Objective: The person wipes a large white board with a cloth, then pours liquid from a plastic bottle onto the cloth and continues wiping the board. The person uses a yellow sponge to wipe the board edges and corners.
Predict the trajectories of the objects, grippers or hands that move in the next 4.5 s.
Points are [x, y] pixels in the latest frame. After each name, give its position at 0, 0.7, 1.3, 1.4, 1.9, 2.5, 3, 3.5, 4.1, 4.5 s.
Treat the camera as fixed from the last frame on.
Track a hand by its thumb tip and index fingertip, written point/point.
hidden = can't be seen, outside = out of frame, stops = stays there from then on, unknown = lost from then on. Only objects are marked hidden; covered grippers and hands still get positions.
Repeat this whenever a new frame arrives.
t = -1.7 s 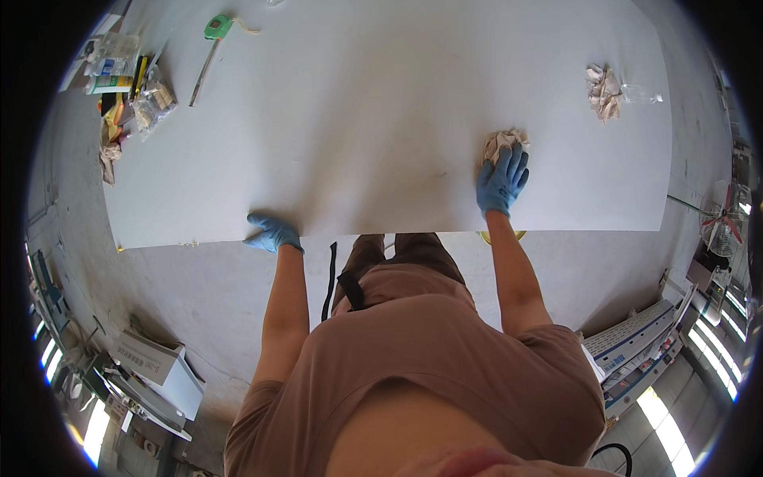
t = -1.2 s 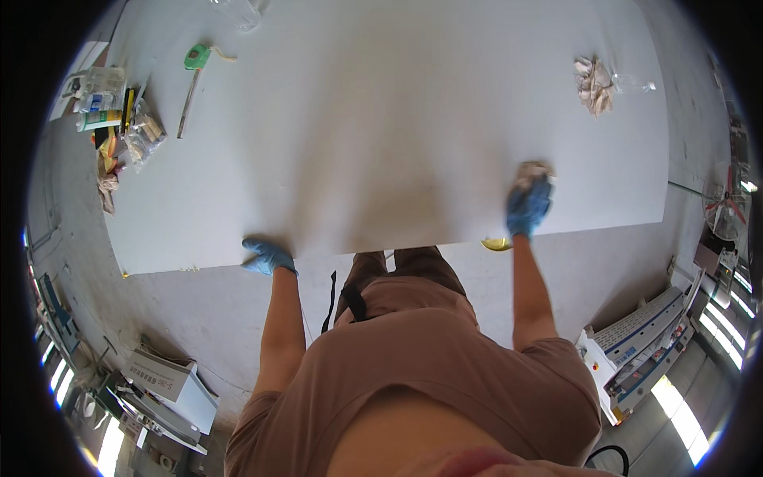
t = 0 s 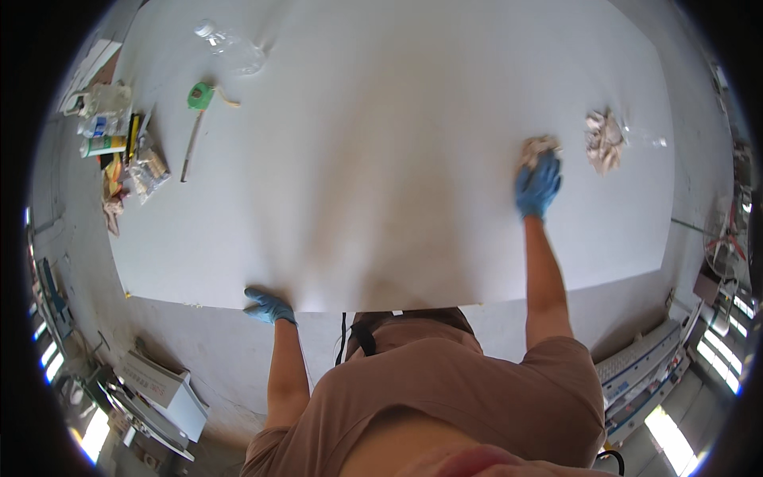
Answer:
crumpled beige cloth: [539, 150] [469, 116] [224, 252] [236, 207] [463, 130] [546, 197] [508, 64] [569, 76] [549, 58] [523, 8]
left hand: [246, 287]/[249, 301] [251, 288]/[248, 309] [255, 285]/[252, 305] [254, 285]/[251, 305] [250, 285]/[250, 302] [249, 284]/[250, 302] [243, 290]/[245, 306] [240, 296]/[242, 309] [240, 296]/[236, 310] [236, 304]/[238, 322]
right hand: [521, 165]/[539, 150] [452, 131]/[464, 110] [240, 262]/[227, 257] [251, 218]/[241, 210] [447, 148]/[455, 125] [531, 204]/[543, 189] [490, 77]/[497, 66] [553, 76]/[567, 71] [537, 67]/[551, 55] [515, 17]/[521, 7]

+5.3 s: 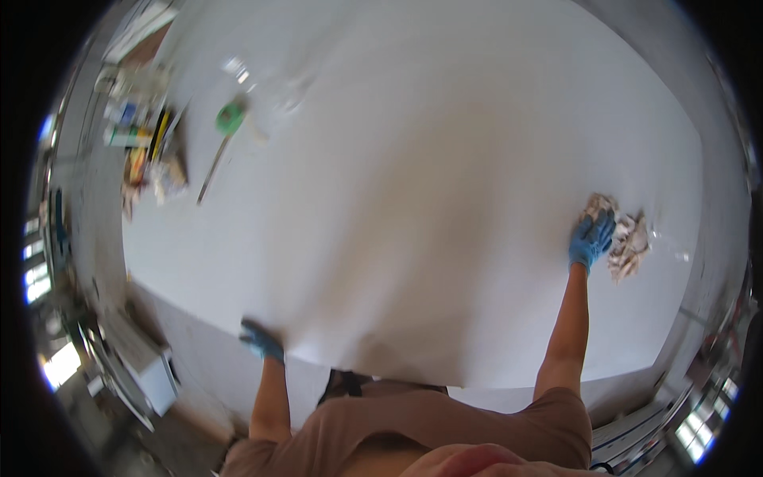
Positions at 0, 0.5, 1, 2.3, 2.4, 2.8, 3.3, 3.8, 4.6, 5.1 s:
crumpled beige cloth: [600, 207] [326, 154] [308, 160] [193, 196] [191, 197] [168, 206] [151, 200] [157, 196] [140, 144] [140, 266]
long beige rag: [129, 199] [129, 199] [129, 199] [129, 199] [129, 199] [133, 171] [126, 178] [118, 231] [133, 284] [122, 276]
slim dark red tool: hidden hidden [144, 186] [144, 186] [144, 186] [144, 186] [132, 189] [123, 195] stops
left hand: [253, 338]/[244, 321] [261, 314]/[252, 329] [229, 255]/[192, 248] [154, 188]/[137, 183] [145, 188]/[129, 186] [149, 175]/[138, 168] [131, 186]/[131, 182] [119, 244]/[123, 240] [129, 293]/[134, 289] [120, 287]/[124, 282]
right hand: [588, 213]/[605, 202] [325, 185]/[327, 158] [308, 190]/[307, 165] [194, 218]/[190, 199] [193, 219]/[190, 201] [170, 223]/[165, 205] [157, 220]/[146, 204] [158, 212]/[157, 197] [141, 158]/[139, 143] [150, 284]/[140, 273]

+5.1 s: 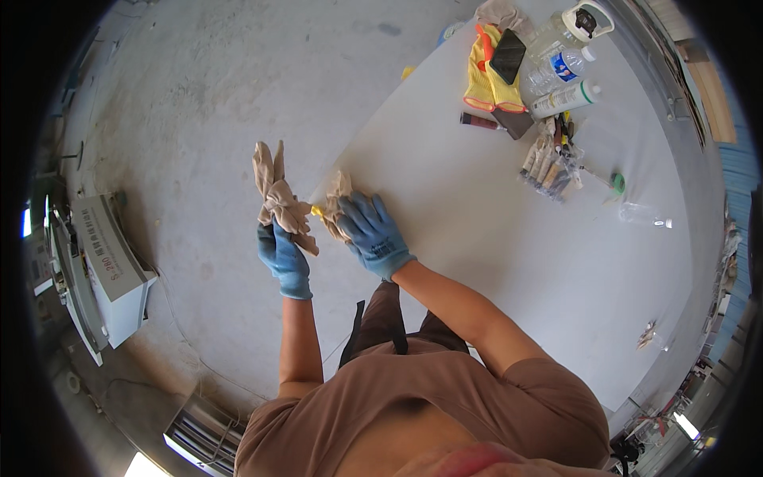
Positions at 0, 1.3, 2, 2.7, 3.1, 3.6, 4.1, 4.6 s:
crumpled beige cloth: [337, 203] [420, 68] [440, 145] [558, 355] [467, 289] [574, 374] [599, 353] [606, 310]
long beige rag: [281, 198] [282, 219] [344, 152] [343, 135] [365, 142] [386, 158] [556, 262] [560, 259]
left hand: [280, 219]/[279, 209] [278, 235]/[277, 227] [338, 174]/[336, 166] [339, 159]/[332, 149] [359, 165]/[353, 151] [379, 181]/[368, 168] [536, 273]/[540, 255] [538, 275]/[544, 256]
right hand: [348, 239]/[339, 216] [398, 88]/[414, 67] [429, 181]/[438, 158] [553, 353]/[564, 355] [452, 313]/[463, 302] [563, 369]/[573, 373] [590, 354]/[599, 353] [591, 315]/[604, 312]

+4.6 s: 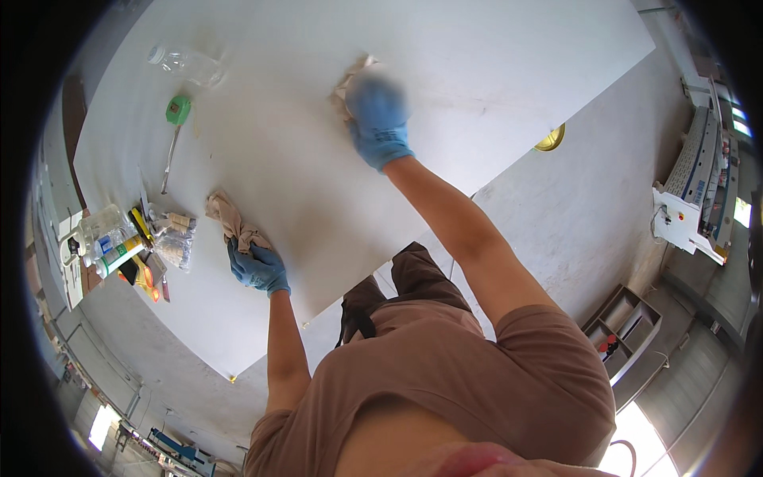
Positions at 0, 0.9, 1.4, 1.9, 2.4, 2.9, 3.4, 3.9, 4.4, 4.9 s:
crumpled beige cloth: [358, 83] [403, 134] [429, 24] [470, 67] [274, 56] [421, 60] [348, 174] [466, 101] [197, 149] [199, 148]
long beige rag: [235, 223] [235, 223] [235, 223] [239, 224] [236, 223] [235, 221] [234, 219] [233, 220] [241, 260] [243, 257]
left hand: [251, 243]/[234, 239] [253, 244]/[236, 240] [253, 244]/[235, 241] [254, 244]/[237, 240] [256, 242]/[237, 240] [254, 241]/[238, 236] [254, 240]/[238, 236] [254, 238]/[238, 235] [259, 278]/[245, 277] [262, 275]/[249, 274]
right hand: [354, 117]/[359, 87] [409, 168]/[405, 140] [423, 46]/[429, 25] [465, 90]/[474, 65] [274, 81]/[269, 58] [418, 79]/[425, 58] [363, 205]/[353, 184] [455, 122]/[463, 96] [214, 164]/[200, 152] [217, 159]/[202, 148]

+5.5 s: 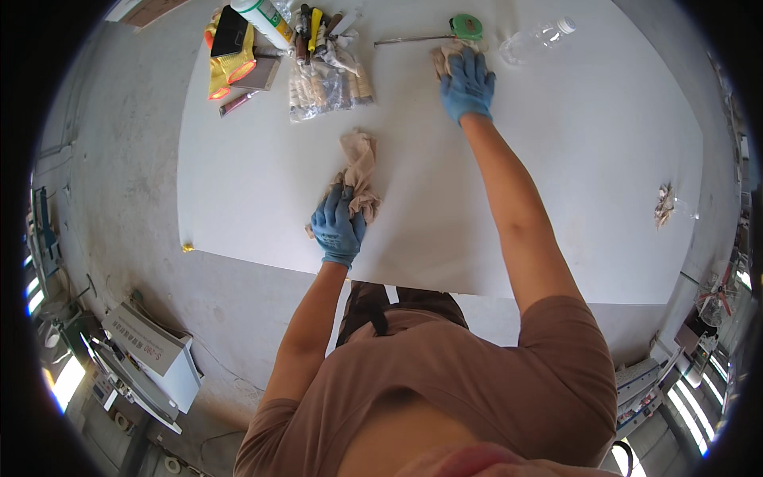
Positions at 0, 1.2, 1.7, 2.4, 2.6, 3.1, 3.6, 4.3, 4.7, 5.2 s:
crumpled beige cloth: [453, 57] [504, 98] [420, 141] [223, 222] [344, 213] [450, 171] [263, 132] [272, 144] stops
long beige rag: [358, 174] [362, 175] [349, 183] [195, 241] [216, 214] [245, 156] stops
yellow sponge-like piece: [187, 248] [187, 248] [187, 248] [187, 248] [187, 248] [187, 248] [187, 248] [213, 243] [189, 134] [187, 115]
left hand: [357, 207]/[346, 192] [362, 208]/[349, 189] [350, 211]/[335, 191] [199, 262]/[196, 253] [214, 234]/[210, 223] [233, 172]/[239, 163] [207, 216]/[187, 211] [220, 242]/[224, 241] [202, 133]/[207, 131] [199, 104]/[213, 100]
right hand: [443, 78]/[453, 57] [497, 104]/[497, 92] [412, 172]/[416, 145] [247, 244]/[234, 233] [353, 236]/[346, 217] [454, 169]/[463, 156] [266, 161]/[262, 134] [225, 191]/[223, 173] [229, 181]/[234, 165] [226, 183]/[230, 167]

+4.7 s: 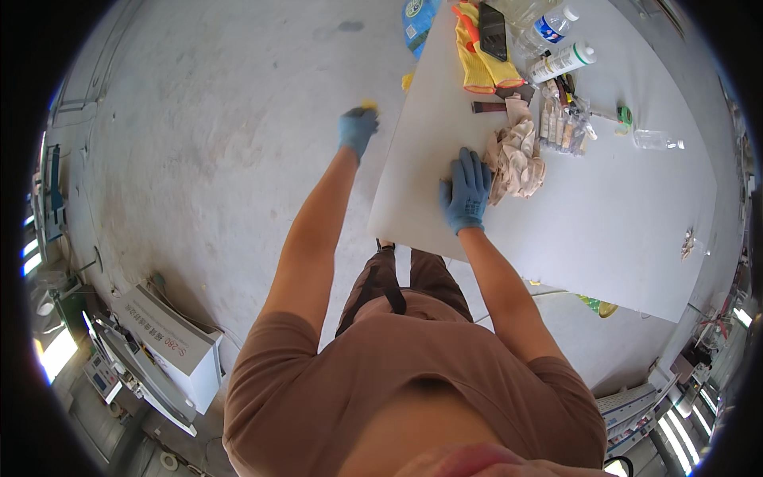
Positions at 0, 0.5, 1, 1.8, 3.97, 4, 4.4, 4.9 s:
yellow sponge-like piece: [368, 106] [401, 86] [379, 107] [419, 222] [479, 252] [479, 253] [486, 252] [485, 253]
small yellow tape scrap: [534, 283] [534, 283] [534, 283] [534, 283] [526, 271] [527, 271] [524, 280] [558, 297]
left hand: [372, 111]/[373, 110] [400, 79]/[416, 82] [379, 104]/[384, 109] [411, 214]/[415, 215] [472, 242]/[468, 244] stops
right hand: [445, 179]/[456, 164] [443, 180]/[453, 165] [445, 180]/[455, 165] [484, 224]/[498, 217] [521, 270]/[516, 267] [521, 270]/[517, 267] [518, 279]/[514, 275] [555, 292]/[550, 289]

